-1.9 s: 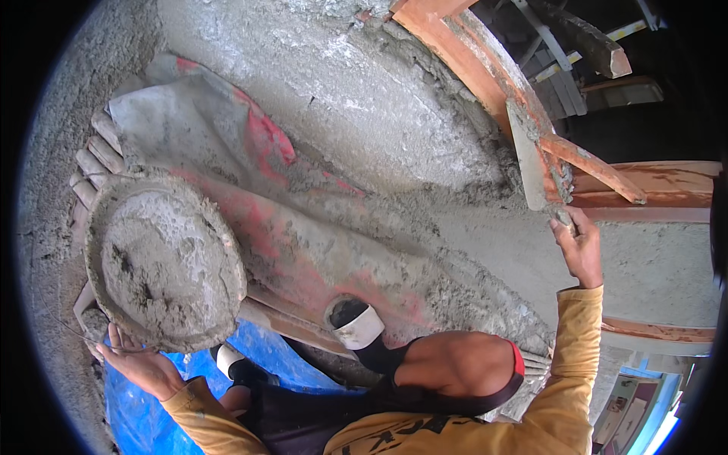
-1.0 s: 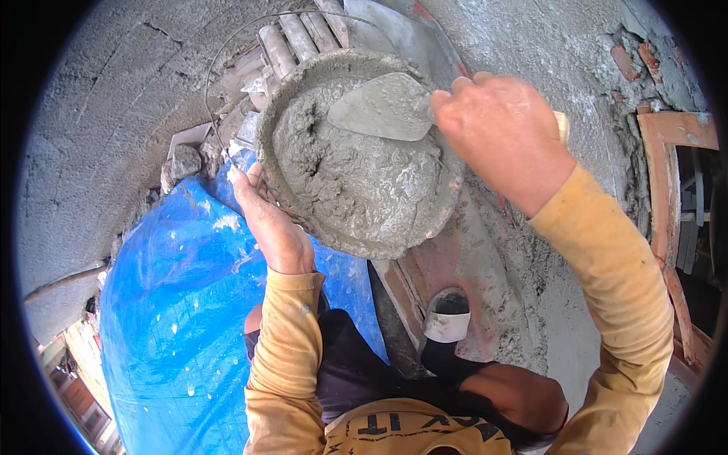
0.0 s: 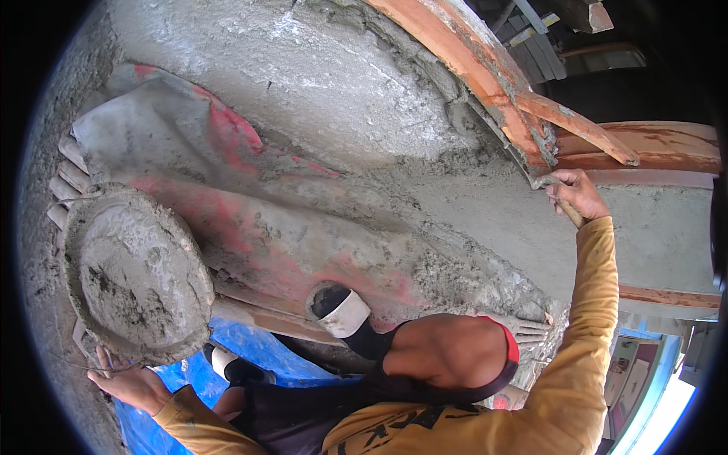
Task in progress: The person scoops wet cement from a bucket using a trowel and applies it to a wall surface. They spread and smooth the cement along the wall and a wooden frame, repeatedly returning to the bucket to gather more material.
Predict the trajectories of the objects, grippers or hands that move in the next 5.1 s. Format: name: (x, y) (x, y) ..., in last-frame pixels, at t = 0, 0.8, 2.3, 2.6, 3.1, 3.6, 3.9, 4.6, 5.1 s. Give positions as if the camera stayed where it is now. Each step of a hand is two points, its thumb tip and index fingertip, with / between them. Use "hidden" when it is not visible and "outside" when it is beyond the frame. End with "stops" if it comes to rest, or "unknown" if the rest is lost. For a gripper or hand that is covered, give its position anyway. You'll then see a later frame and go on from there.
cement-coated bucket with wire handle: (136, 275) (134, 274) (137, 277) (139, 268) (128, 278) (127, 282) (124, 287) (136, 270) (142, 261)
metal trowel with wooden handle: (514, 154) (486, 159) (133, 289) (142, 272) (142, 292) (100, 260) (160, 289) (226, 202) (358, 84)
left hand: (88, 373)/(98, 342) (88, 373)/(97, 342) (98, 379)/(106, 343) (95, 374)/(103, 337) (97, 366)/(104, 331) (97, 368)/(103, 333) (98, 364)/(105, 325) (96, 375)/(102, 334) (93, 369)/(102, 331)
right hand: (549, 191)/(546, 191) (522, 203)/(522, 195) (190, 284)/(190, 275) (183, 257)/(182, 245) (179, 279)/(174, 260) (147, 234)/(138, 213) (188, 270)/(186, 251) (311, 214)/(311, 185) (443, 134)/(440, 141)

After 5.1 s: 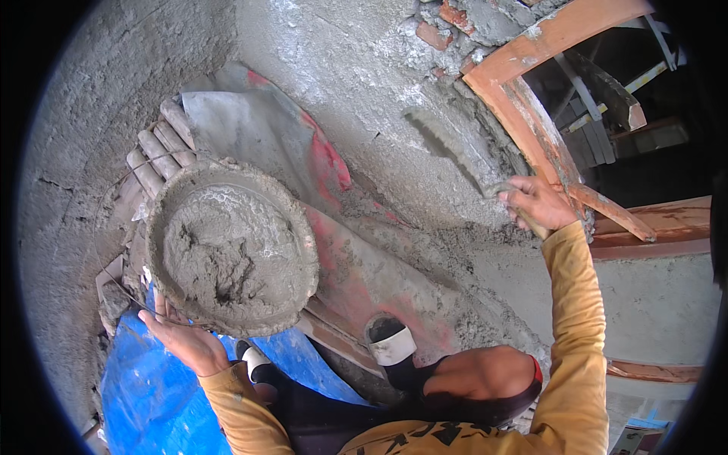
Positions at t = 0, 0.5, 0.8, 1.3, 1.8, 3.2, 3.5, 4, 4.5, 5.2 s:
cement-coated bucket with wire handle: (232, 247) (216, 258) (215, 259) (223, 253) (229, 251) (226, 252) (217, 261) (228, 251) (210, 261) (224, 255)
metal trowel with wooden handle: (457, 159) (280, 200) (244, 259) (324, 237) (423, 155) (398, 187) (360, 260) (398, 164) (225, 251) (398, 182)
left hand: (139, 318)/(160, 291) (142, 322)/(159, 294) (148, 319)/(166, 291) (137, 328)/(158, 299) (139, 323)/(159, 298) (137, 328)/(158, 300) (134, 335)/(151, 309) (142, 321)/(160, 296) (146, 325)/(164, 296) (138, 331)/(158, 304)
right hand: (510, 206)/(506, 211) (389, 190)/(378, 172) (289, 254)/(286, 240) (396, 262)/(394, 236) (483, 192)/(477, 193) (448, 222)/(451, 209) (423, 262)/(423, 255) (480, 197)/(473, 177) (273, 249)/(269, 235) (440, 217)/(443, 205)

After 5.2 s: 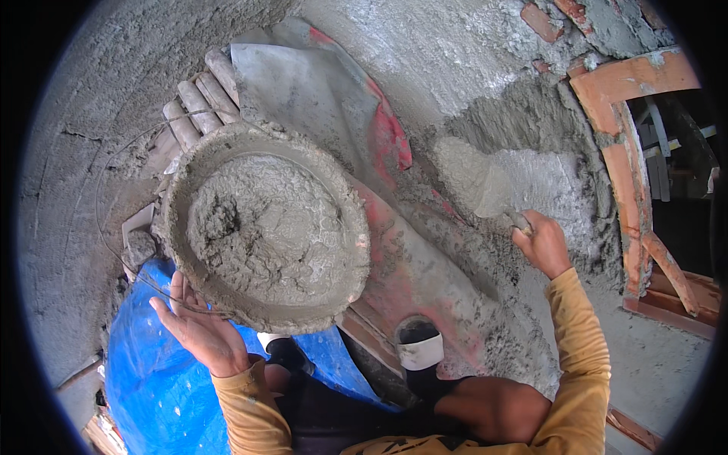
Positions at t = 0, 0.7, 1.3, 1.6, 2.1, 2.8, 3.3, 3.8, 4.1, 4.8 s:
cement-coated bucket with wire handle: (265, 227) (260, 235) (248, 238) (242, 243) (266, 227) (264, 234) (250, 239) (262, 231) (270, 225) (260, 230)
metal trowel with wooden handle: (478, 182) (511, 187) (268, 189) (296, 253) (481, 169) (463, 177) (268, 168) (304, 240) (404, 233) (639, 165)
right hand: (513, 233)/(519, 220) (533, 223)/(529, 221) (331, 189)/(325, 174) (372, 271)/(364, 243) (513, 225)/(519, 211) (492, 210)/(493, 209) (383, 170)/(372, 145) (377, 272)/(382, 245) (475, 286)/(483, 263) (654, 247)/(648, 236)

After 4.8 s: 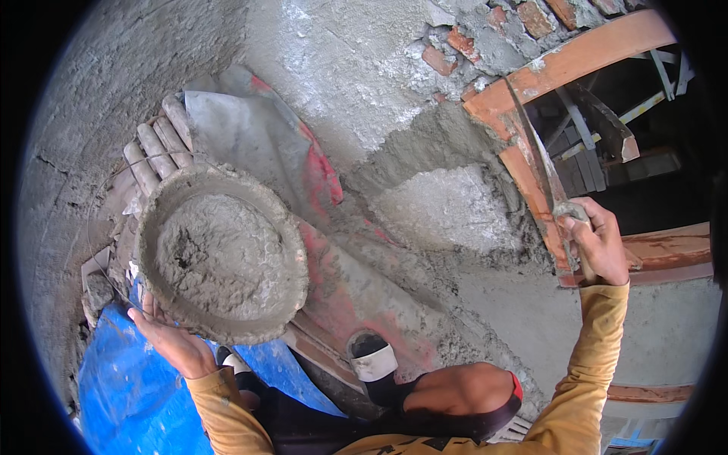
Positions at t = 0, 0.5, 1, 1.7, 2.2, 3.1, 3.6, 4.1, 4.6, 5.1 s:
cement-coated bucket with wire handle: (222, 255) (227, 251) (230, 250) (218, 252) (207, 260) (226, 247) (213, 256) (203, 265) (228, 248) (218, 253)
metal trowel with wooden handle: (539, 159) (475, 172) (531, 169) (430, 157) (230, 255) (362, 241) (310, 201) (237, 263) (421, 211) (355, 211)
right hand: (566, 221)/(560, 215) (511, 216)/(517, 204) (561, 229)/(567, 216) (485, 206)/(482, 190) (277, 251)/(276, 240) (407, 249)/(410, 251) (409, 209)/(402, 185) (301, 263)/(297, 246) (468, 230)/(467, 232) (454, 238)/(456, 218)

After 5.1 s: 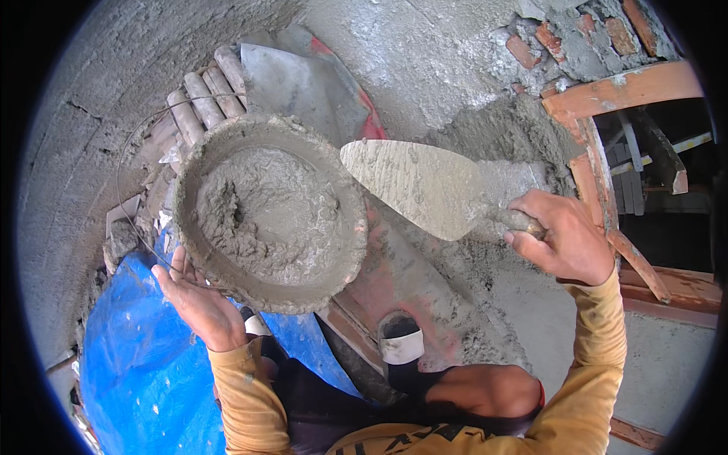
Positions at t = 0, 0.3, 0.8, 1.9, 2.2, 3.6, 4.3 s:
cement-coated bucket with wire handle: (271, 213) (255, 219) (260, 209) (283, 197) (253, 219) (274, 202) hidden
metal trowel with wooden handle: (427, 189) (310, 170) (347, 220) (465, 156) (287, 166) hidden hidden
left hand: (156, 265)/(187, 240) (159, 266)/(189, 240) (157, 272)/(189, 244) (158, 277)/(186, 251) (160, 275)/(188, 247) (176, 285)/(177, 275) unknown
right hand: (523, 235)/(527, 215) (382, 190)/(383, 177) (431, 257)/(435, 236) (535, 200)/(529, 178) (351, 169)/(344, 152) (403, 321)/(402, 287) (584, 396)/(579, 393)

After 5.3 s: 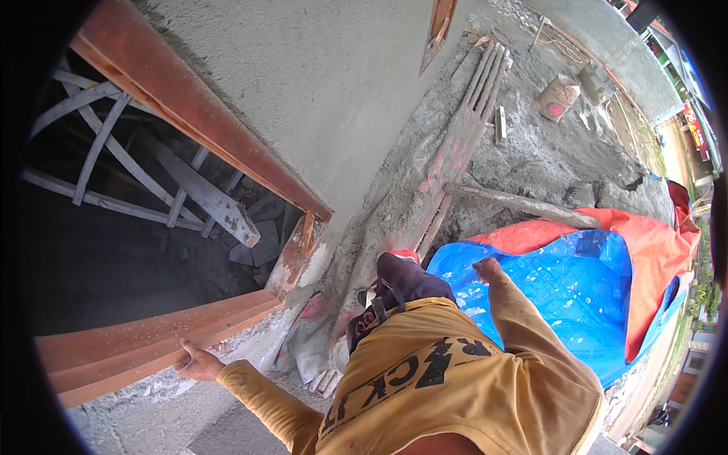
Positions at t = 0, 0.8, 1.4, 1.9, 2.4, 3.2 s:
left hand: (181, 337)/(183, 357) (222, 329)/(214, 343) (323, 256)/(311, 259) (333, 200)/(322, 202) (347, 207)/(336, 210) (348, 300)/(340, 309)
right hand: (472, 264)/(475, 268) (498, 224)/(499, 231) (555, 242)/(562, 250) (593, 238)/(602, 244) (593, 239)/(598, 257) (544, 111)/(559, 114)

